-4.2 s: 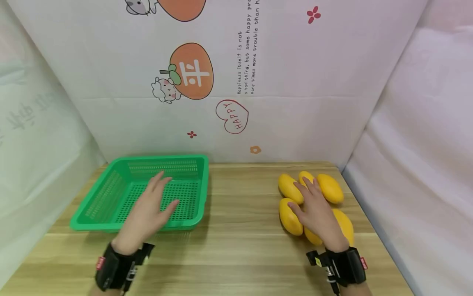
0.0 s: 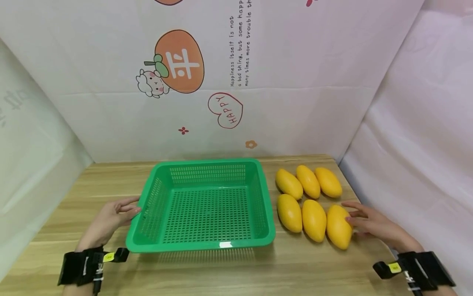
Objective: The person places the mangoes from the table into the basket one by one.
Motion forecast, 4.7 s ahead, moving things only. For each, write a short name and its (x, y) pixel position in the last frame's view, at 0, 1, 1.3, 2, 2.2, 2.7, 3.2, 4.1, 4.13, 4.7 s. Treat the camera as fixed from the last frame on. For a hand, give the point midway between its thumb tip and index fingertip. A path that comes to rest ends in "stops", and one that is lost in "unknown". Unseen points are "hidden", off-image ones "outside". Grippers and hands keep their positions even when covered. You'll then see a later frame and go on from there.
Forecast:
yellow mango: (339, 227) (337, 226) (338, 225) (341, 217) (340, 215) (332, 212) (325, 213) (306, 210) (305, 209) (300, 209)
right hand: (347, 211) (342, 213) (346, 211) (350, 203) (347, 202) (336, 198) (329, 196) (311, 195) (311, 195) (305, 194)

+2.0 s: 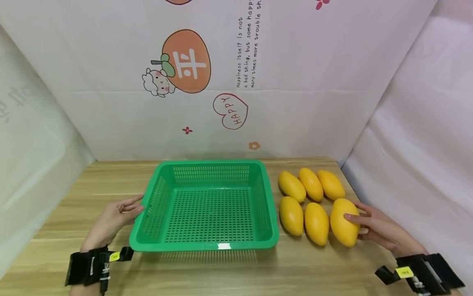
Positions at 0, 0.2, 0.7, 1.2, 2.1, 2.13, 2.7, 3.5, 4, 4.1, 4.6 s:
yellow mango: (344, 222) (344, 220) (336, 216) (329, 217) (310, 213) (309, 213) (304, 212) (292, 208) (288, 206) (287, 205) (280, 203)
right hand: (354, 208) (351, 206) (340, 203) (333, 201) (316, 199) (315, 199) (309, 198) (298, 193) (293, 191) (292, 190) (284, 189)

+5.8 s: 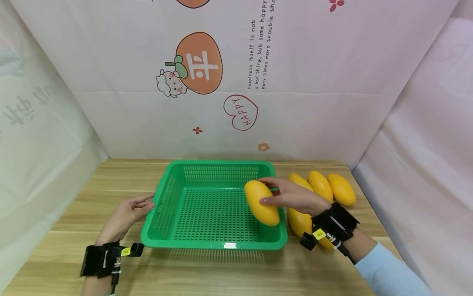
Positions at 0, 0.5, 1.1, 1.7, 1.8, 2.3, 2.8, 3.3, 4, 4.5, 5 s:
yellow mango: (262, 203) (251, 206) (247, 215) (243, 223) (243, 224) (244, 228) (246, 229) stops
right hand: (262, 192) (246, 196) (240, 209) (236, 219) (236, 221) (236, 226) (237, 228) (237, 226) (240, 217) (246, 209) (257, 204)

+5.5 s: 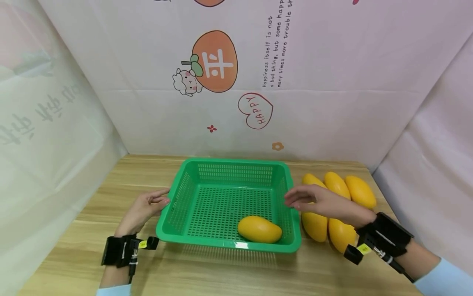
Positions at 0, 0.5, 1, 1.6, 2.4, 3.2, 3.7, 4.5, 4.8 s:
yellow mango: (342, 234) (342, 234) (342, 234) (342, 234) (342, 234) (339, 231) (343, 233) (344, 227) (341, 225)
right hand: (294, 203) (311, 204) (321, 211) (336, 211) (355, 215) (347, 218) (351, 220) (348, 214) (344, 211)

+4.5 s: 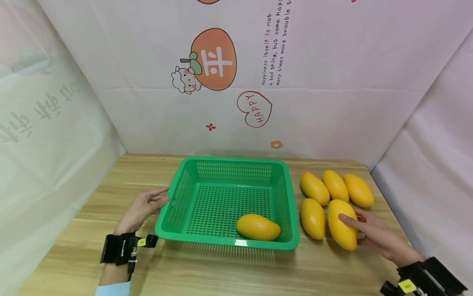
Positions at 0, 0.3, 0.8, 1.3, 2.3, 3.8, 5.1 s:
yellow mango: (343, 224) (339, 222) (330, 218) (322, 214) (309, 206) (275, 190) (259, 198)
right hand: (347, 212) (343, 209) (333, 205) (325, 201) (310, 195) (273, 182) (254, 195)

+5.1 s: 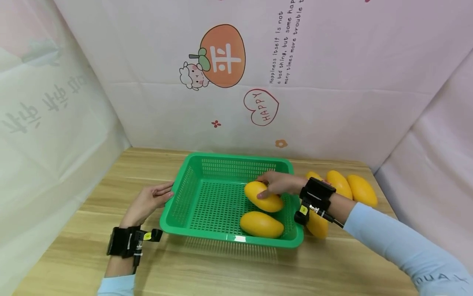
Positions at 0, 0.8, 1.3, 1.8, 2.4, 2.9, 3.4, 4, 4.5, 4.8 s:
right hand: (258, 193) (257, 194) (259, 195) (260, 192) (268, 186) (283, 187) (306, 191) (328, 206) (328, 209) (325, 211)

